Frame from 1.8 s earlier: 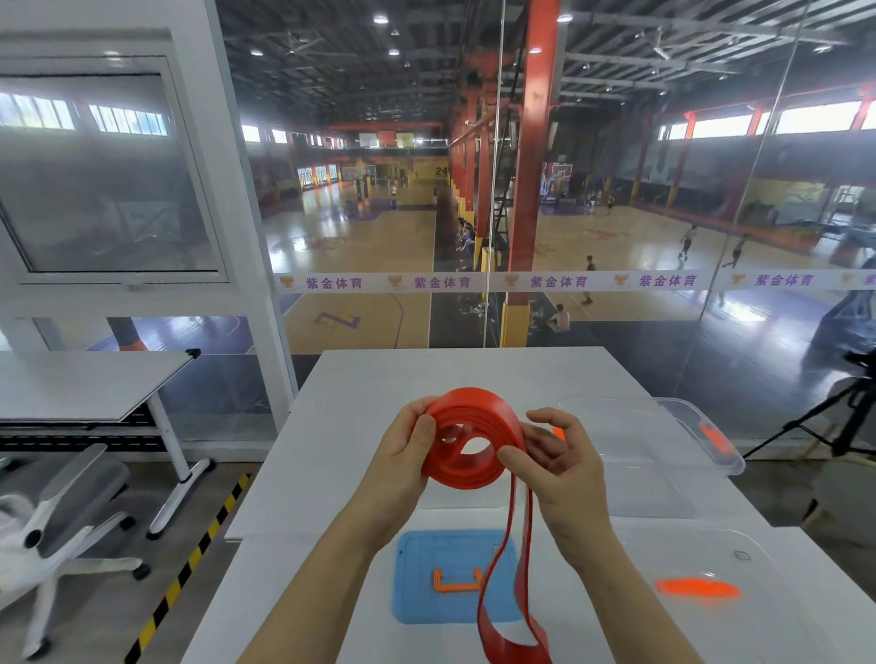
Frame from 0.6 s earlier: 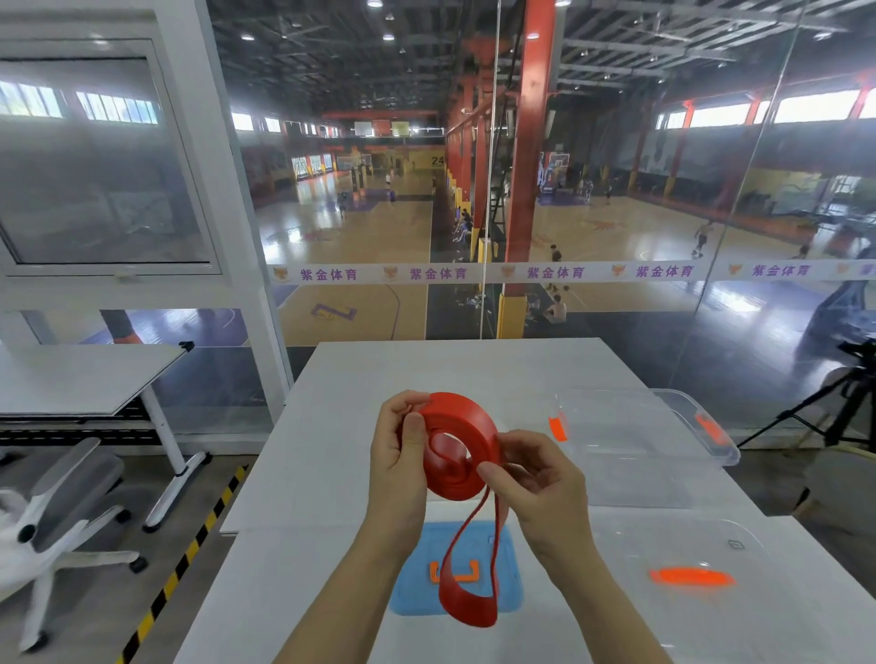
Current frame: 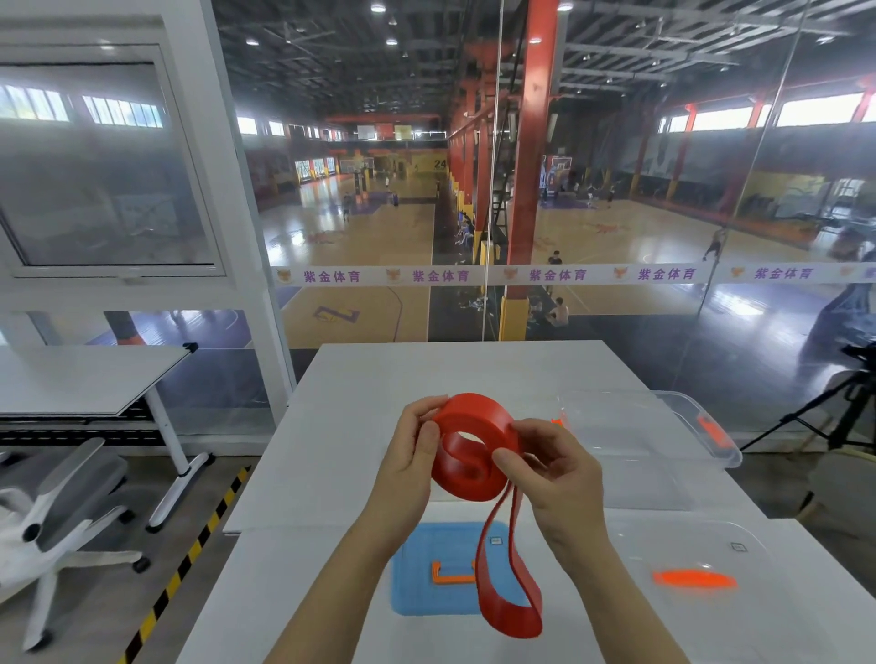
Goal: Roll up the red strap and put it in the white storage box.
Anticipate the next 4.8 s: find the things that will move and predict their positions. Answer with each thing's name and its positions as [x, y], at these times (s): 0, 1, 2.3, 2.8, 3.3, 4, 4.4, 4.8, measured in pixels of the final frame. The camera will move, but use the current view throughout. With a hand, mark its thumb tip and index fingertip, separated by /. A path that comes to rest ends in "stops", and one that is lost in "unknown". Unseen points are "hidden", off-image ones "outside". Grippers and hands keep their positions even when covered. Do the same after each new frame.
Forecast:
red strap: [474, 449] [472, 453] [468, 448] [481, 483] [479, 484] [514, 452] [531, 446] [526, 473]
left hand: [437, 417]/[448, 396] [421, 417]/[441, 396] [415, 417]/[433, 393] [464, 435]/[472, 419] [455, 441]/[477, 422] [462, 412]/[482, 393] [472, 420]/[487, 400] [481, 440]/[489, 460]
right hand: [496, 453]/[512, 426] [497, 473]/[509, 438] [498, 478]/[515, 448] [505, 478]/[514, 457] [498, 478]/[512, 455] [542, 463]/[559, 441] [566, 459]/[572, 434] [551, 467]/[553, 441]

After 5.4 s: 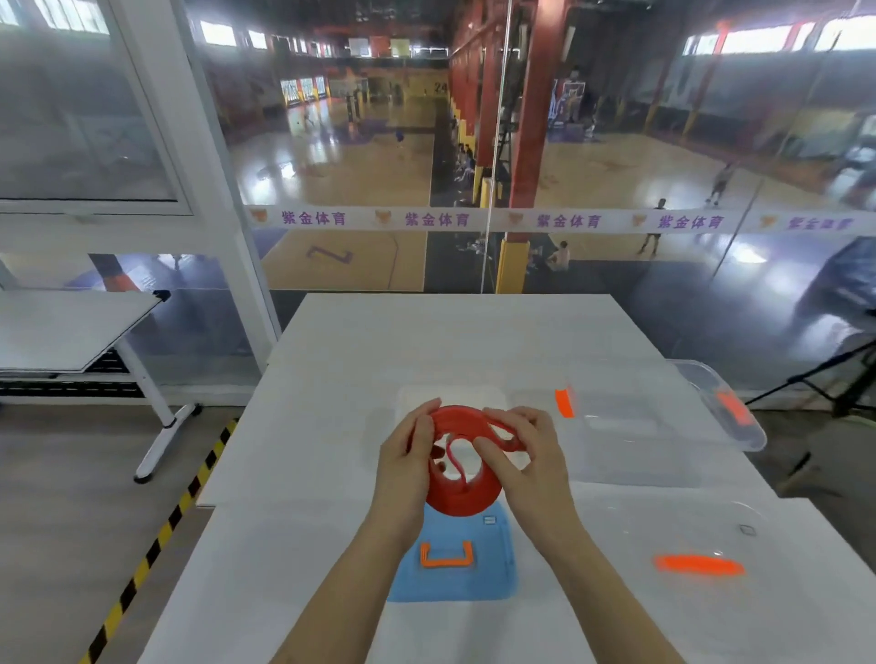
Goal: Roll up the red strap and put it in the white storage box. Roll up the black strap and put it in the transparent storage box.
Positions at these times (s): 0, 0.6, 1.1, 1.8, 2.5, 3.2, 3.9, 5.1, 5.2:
red strap: [464, 459] [431, 433] [429, 406] [429, 421] [429, 436] [430, 436] [433, 426] stops
left hand: [425, 414]/[445, 401] [395, 408]/[411, 400] [401, 386]/[415, 384] [396, 402]/[392, 397] [400, 403]/[414, 402] [409, 406]/[395, 406] [453, 464]/[453, 438] outside outside
right hand: [480, 440]/[485, 413] [442, 430]/[454, 405] [442, 400]/[446, 386] [441, 412]/[442, 408] [442, 428]/[442, 421] [438, 423]/[452, 417] [500, 468]/[502, 456] outside outside

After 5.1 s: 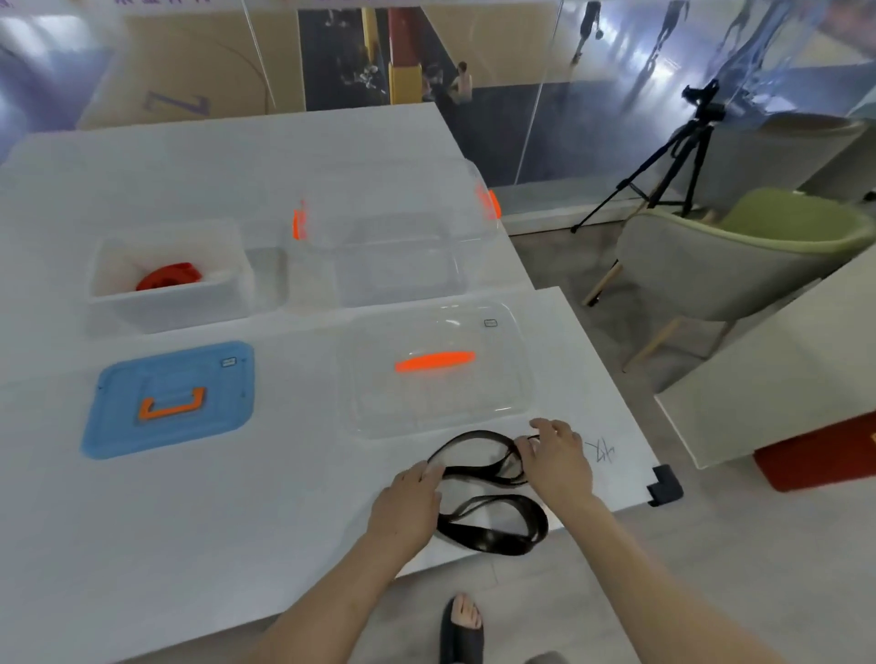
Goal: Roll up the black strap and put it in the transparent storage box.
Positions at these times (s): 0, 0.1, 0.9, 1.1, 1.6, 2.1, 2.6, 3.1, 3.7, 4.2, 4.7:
black strap: [489, 496] [489, 496] [539, 473] [551, 446] [559, 422] [589, 400] [613, 394] [589, 418] [614, 449] [564, 437] [596, 430]
left hand: [434, 490]/[441, 460] [439, 500]/[448, 472] [466, 383]/[479, 367] [497, 335]/[514, 315] [513, 308]/[531, 302] [489, 269]/[514, 255] [460, 241]/[472, 191] [481, 276]/[491, 241] [551, 363]/[549, 354] [477, 312]/[495, 318] [462, 310]/[494, 308]
right hand: [522, 442]/[533, 427] [522, 437]/[541, 431] [540, 363]/[537, 330] [542, 317]/[550, 277] [539, 354]/[538, 343] [554, 345]/[567, 318] [573, 300]/[617, 278] [559, 357]/[584, 324] [577, 381]/[618, 369] [546, 389]/[575, 369] [579, 348]/[603, 334]

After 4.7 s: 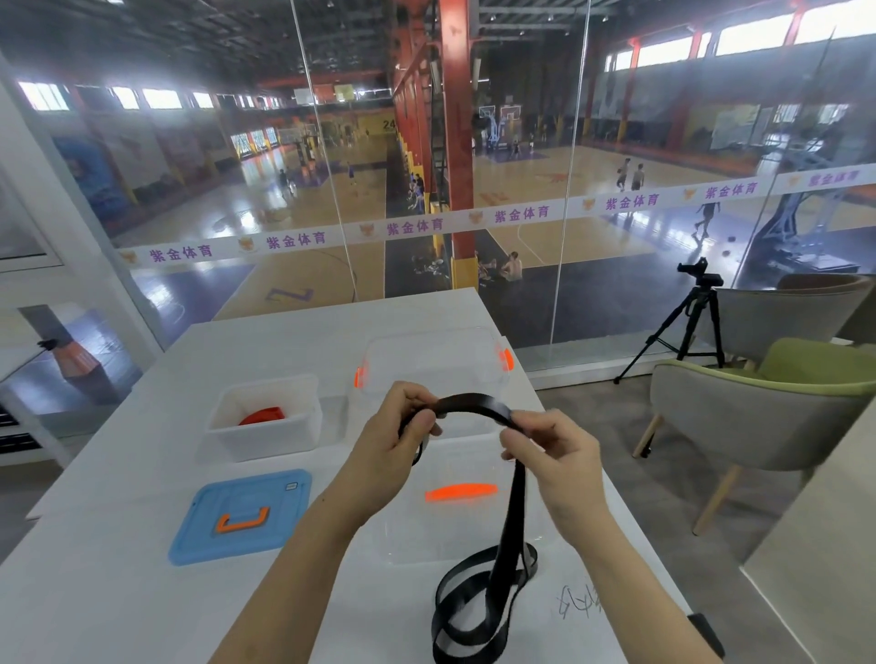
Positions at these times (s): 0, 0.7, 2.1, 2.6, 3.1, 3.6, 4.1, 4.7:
black strap: [515, 493] [524, 489] [481, 448] [479, 445] [483, 452] [480, 454] [478, 434] [478, 456]
left hand: [424, 409]/[436, 406] [452, 411]/[470, 404] [414, 386]/[439, 372] [416, 385]/[456, 382] [464, 422]/[474, 409] [472, 424]/[483, 403] [443, 403]/[450, 396] [454, 436]/[466, 412]
right hand: [503, 438]/[510, 426] [505, 432]/[510, 417] [484, 450]/[491, 430] [475, 452]/[485, 436] [493, 444]/[497, 424] [493, 442]/[502, 423] [498, 434]/[505, 419] [500, 451]/[496, 433]

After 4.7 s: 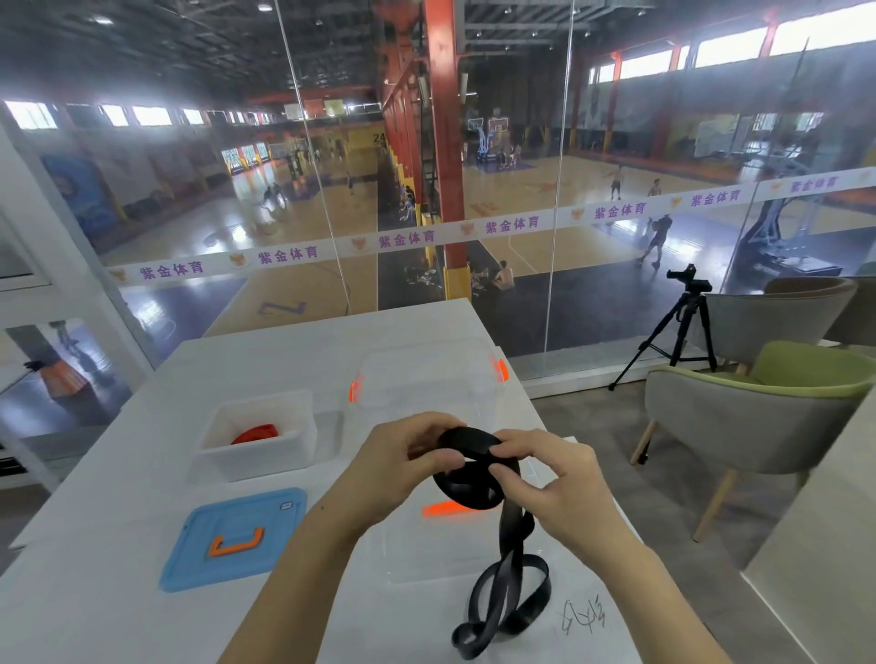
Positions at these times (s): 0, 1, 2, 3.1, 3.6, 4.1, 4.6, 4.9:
black strap: [476, 474] [481, 453] [483, 429] [484, 429] [483, 458] [487, 421] [475, 448] [481, 455]
left hand: [451, 453]/[463, 428] [450, 444]/[460, 401] [445, 411]/[463, 390] [456, 408]/[460, 399] [465, 440]/[478, 428] [452, 419]/[463, 408] [459, 431]/[470, 411] [472, 440]/[476, 425]
right hand: [498, 467]/[493, 449] [507, 456]/[514, 433] [509, 449]/[528, 424] [510, 441]/[524, 416] [502, 453]/[506, 425] [516, 421]/[525, 393] [493, 441]/[493, 413] [499, 453]/[507, 415]

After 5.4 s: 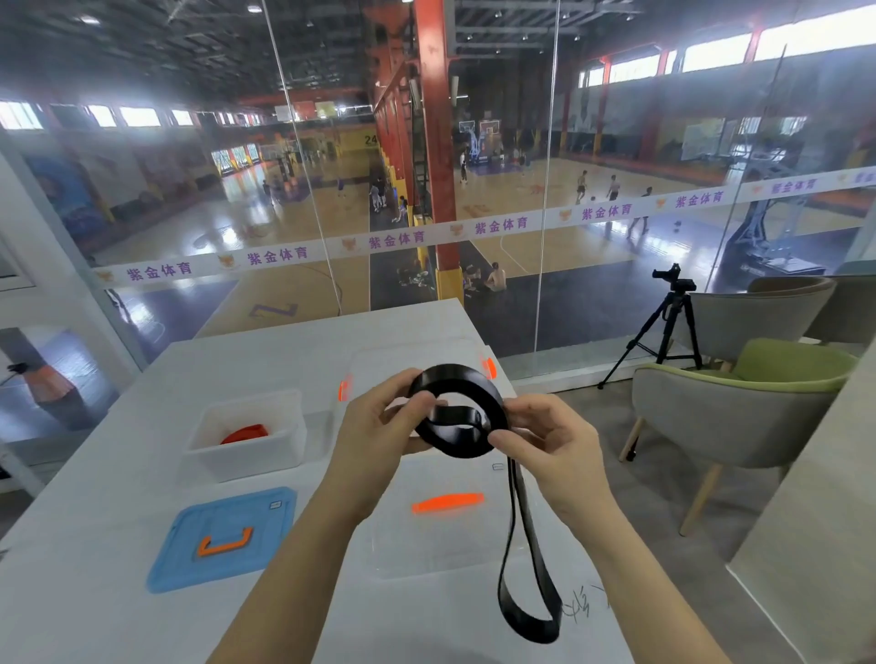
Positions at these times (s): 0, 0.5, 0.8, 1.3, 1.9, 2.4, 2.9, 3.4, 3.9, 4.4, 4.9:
black strap: [461, 415] [459, 438] [457, 442] [462, 433] [466, 458] [471, 448] [472, 453] [475, 437] [479, 444] [483, 438] [474, 457]
left hand: [425, 396]/[441, 382] [443, 422]/[445, 380] [438, 426]/[451, 406] [436, 423]/[443, 407] [453, 450]/[460, 433] [448, 430]/[452, 406] [444, 429]/[463, 425] [437, 423]/[446, 402] [445, 431]/[451, 419] [450, 435]/[455, 407] [456, 434]/[470, 419]
right hand: [493, 436]/[503, 406] [486, 436]/[492, 411] [483, 440]/[490, 413] [498, 435]/[505, 407] [489, 447]/[490, 422] [499, 441]/[501, 414] [490, 443]/[494, 420] [506, 437]/[511, 407] [497, 435]/[503, 406] [506, 433]/[518, 408] [486, 451]/[499, 416]

